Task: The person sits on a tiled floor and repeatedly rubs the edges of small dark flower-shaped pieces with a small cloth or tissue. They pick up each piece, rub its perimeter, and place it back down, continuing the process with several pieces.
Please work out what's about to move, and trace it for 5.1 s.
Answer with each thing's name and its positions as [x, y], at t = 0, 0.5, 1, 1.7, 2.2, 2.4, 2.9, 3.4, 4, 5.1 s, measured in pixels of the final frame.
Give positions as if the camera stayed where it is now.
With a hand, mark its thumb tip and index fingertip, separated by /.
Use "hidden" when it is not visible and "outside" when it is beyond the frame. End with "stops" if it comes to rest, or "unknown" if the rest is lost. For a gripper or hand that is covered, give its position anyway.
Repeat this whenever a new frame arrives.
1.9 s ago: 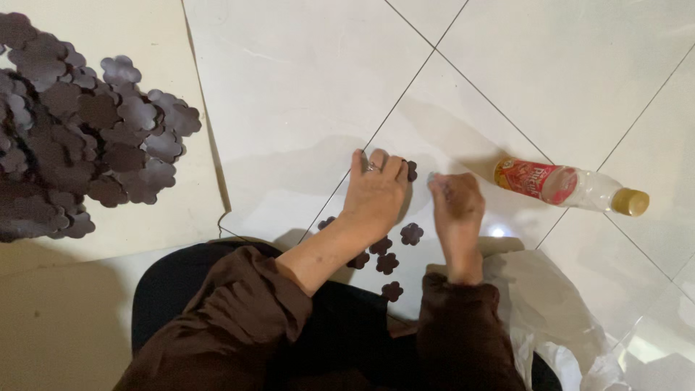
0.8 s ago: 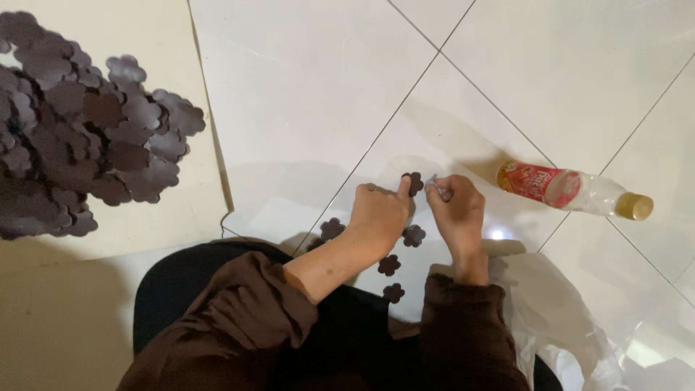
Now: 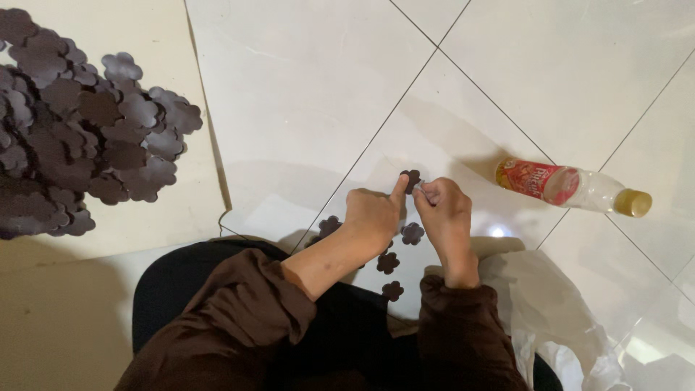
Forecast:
small grey cloth: [421, 188] [417, 186] [419, 183] [435, 172] [414, 196] [431, 172] [439, 184] [432, 216] [428, 185] [421, 176]
left hand: [377, 229]/[399, 174] [373, 236]/[398, 175] [377, 234]/[400, 177] [381, 234]/[403, 179] [383, 227]/[404, 176] [379, 228]/[402, 179] [391, 189]/[406, 165] [369, 153]/[371, 100] [387, 226]/[413, 196] [387, 248]/[412, 194]
right hand: [415, 191]/[426, 192] [411, 188]/[423, 191] [418, 188]/[425, 187] [431, 175]/[443, 171] [412, 198]/[418, 194] [429, 180]/[437, 177] [436, 184]/[438, 170] [423, 219]/[427, 187] [427, 188]/[434, 185] [418, 178]/[427, 176]

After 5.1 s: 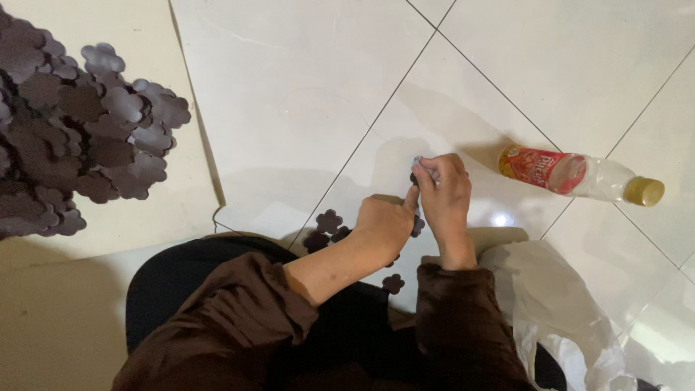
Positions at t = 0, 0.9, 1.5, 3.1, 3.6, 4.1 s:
small grey cloth: [421, 165] [438, 173] [431, 183] [422, 191] [453, 173] [448, 164]
dark flower-shaped piece: [417, 177] [420, 172] [419, 162] hidden hidden hidden
dark flower-shaped piece: [329, 222] [329, 222] [329, 222] [329, 222] [334, 175] [346, 187]
left hand: [387, 239]/[412, 184] [391, 221]/[413, 178] [422, 163]/[434, 140] unknown
right hand: [418, 168]/[427, 165] [438, 172]/[449, 174] [422, 174]/[431, 174] [412, 188]/[419, 182] [443, 163]/[451, 161] [440, 158]/[448, 154]

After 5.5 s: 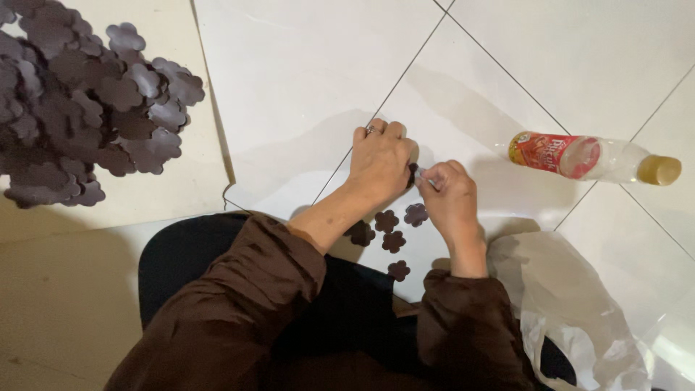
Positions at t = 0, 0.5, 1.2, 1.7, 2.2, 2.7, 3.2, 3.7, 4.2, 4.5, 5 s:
small grey cloth: [420, 176] [419, 168] [454, 158] [435, 154] [432, 161] [431, 150] [432, 153] [463, 171] [489, 196] hidden hidden
dark flower-shaped piece: [412, 174] [409, 177] [420, 163] stops
left hand: [403, 167]/[406, 161] [405, 170]/[406, 164] [408, 161]/[407, 157] [391, 206]/[414, 165] [390, 209]/[415, 161] [389, 214]/[417, 165] [389, 216]/[416, 163] [388, 212]/[416, 162] [392, 202]/[416, 157] [390, 203]/[416, 158] [393, 207]/[415, 163]
right hand: [417, 180]/[424, 178] [418, 171]/[424, 166] [450, 159]/[461, 159] [430, 159]/[438, 155] [428, 161]/[438, 163] [428, 154]/[435, 153] [426, 154]/[435, 155] [464, 161]/[474, 164] [494, 192]/[501, 189] [557, 188]/[589, 171] [560, 157]/[615, 149]

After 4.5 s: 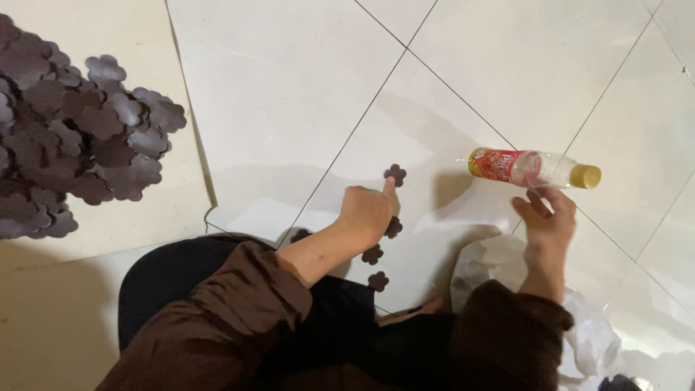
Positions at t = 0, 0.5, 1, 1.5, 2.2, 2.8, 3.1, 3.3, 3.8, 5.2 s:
small grey cloth: hidden hidden hidden [546, 176] hidden hidden [499, 215] [452, 205] [430, 194] [407, 182]
plastic bottle with red label and gold cap: [534, 169] [542, 180] [521, 193] [528, 193] [524, 184] [527, 179] stops
dark flower-shaped piece: [395, 175] [392, 178] [397, 178] [399, 178] [398, 177] [397, 177] [397, 176] [396, 177] [399, 184] [398, 192]
left hand: [365, 220]/[387, 176] [368, 224]/[386, 181] [371, 224]/[391, 180] [375, 221]/[392, 179] [370, 224]/[391, 179] [372, 225]/[391, 180] [370, 222]/[390, 178] [372, 224]/[389, 180] [375, 225]/[392, 185] [371, 235]/[395, 191]
right hand: [512, 198]/[537, 183] [512, 171]/[556, 163] [522, 199]/[524, 183] [527, 204]/[531, 183] [506, 196]/[544, 179] [490, 183]/[528, 164] [487, 217]/[499, 206] [455, 207]/[463, 201] [434, 197]/[441, 190] [404, 182]/[409, 183]

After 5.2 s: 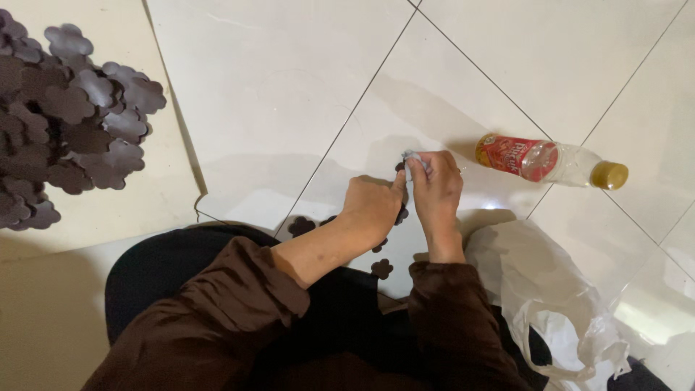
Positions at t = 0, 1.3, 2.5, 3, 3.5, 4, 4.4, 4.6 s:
small grey cloth: [414, 160] [410, 160] [430, 164] [435, 164] [426, 160] [440, 157] [436, 155] [429, 153]
left hand: [375, 215]/[401, 169] [373, 227]/[401, 171] [425, 169]/[423, 160] [428, 169]/[430, 156] [419, 159]/[421, 151] [425, 164]/[427, 155] [432, 163]/[427, 151] [427, 162]/[421, 152]
right hand: [411, 159]/[416, 160] [418, 159]/[424, 158] [444, 166]/[441, 158] [444, 168]/[445, 154] [439, 166]/[438, 160] [445, 164]/[447, 146] [443, 162]/[452, 152] [438, 158]/[445, 152]

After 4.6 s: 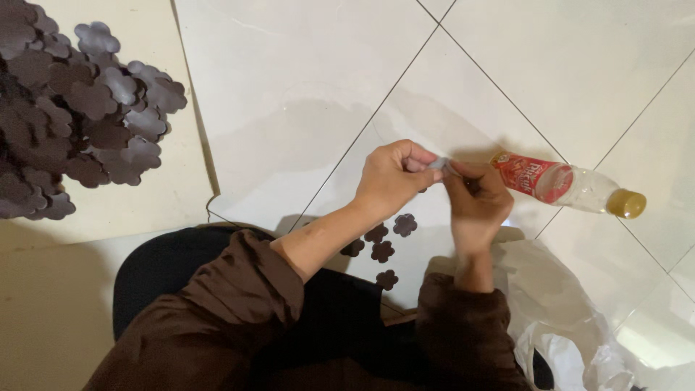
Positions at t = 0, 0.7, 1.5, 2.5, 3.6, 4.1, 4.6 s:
small grey cloth: [440, 165] [466, 178] [428, 181] [430, 178] [429, 168] [428, 172] [429, 186]
left hand: [438, 174]/[432, 164] [411, 208]/[422, 194] [392, 232]/[417, 185] [384, 240]/[417, 184] stops
right hand: [449, 170]/[456, 165] [466, 178]/[471, 173] [422, 178]/[423, 173] [419, 173]/[423, 176] [425, 170]/[432, 172] [429, 173]/[438, 175] [426, 183]/[435, 181]

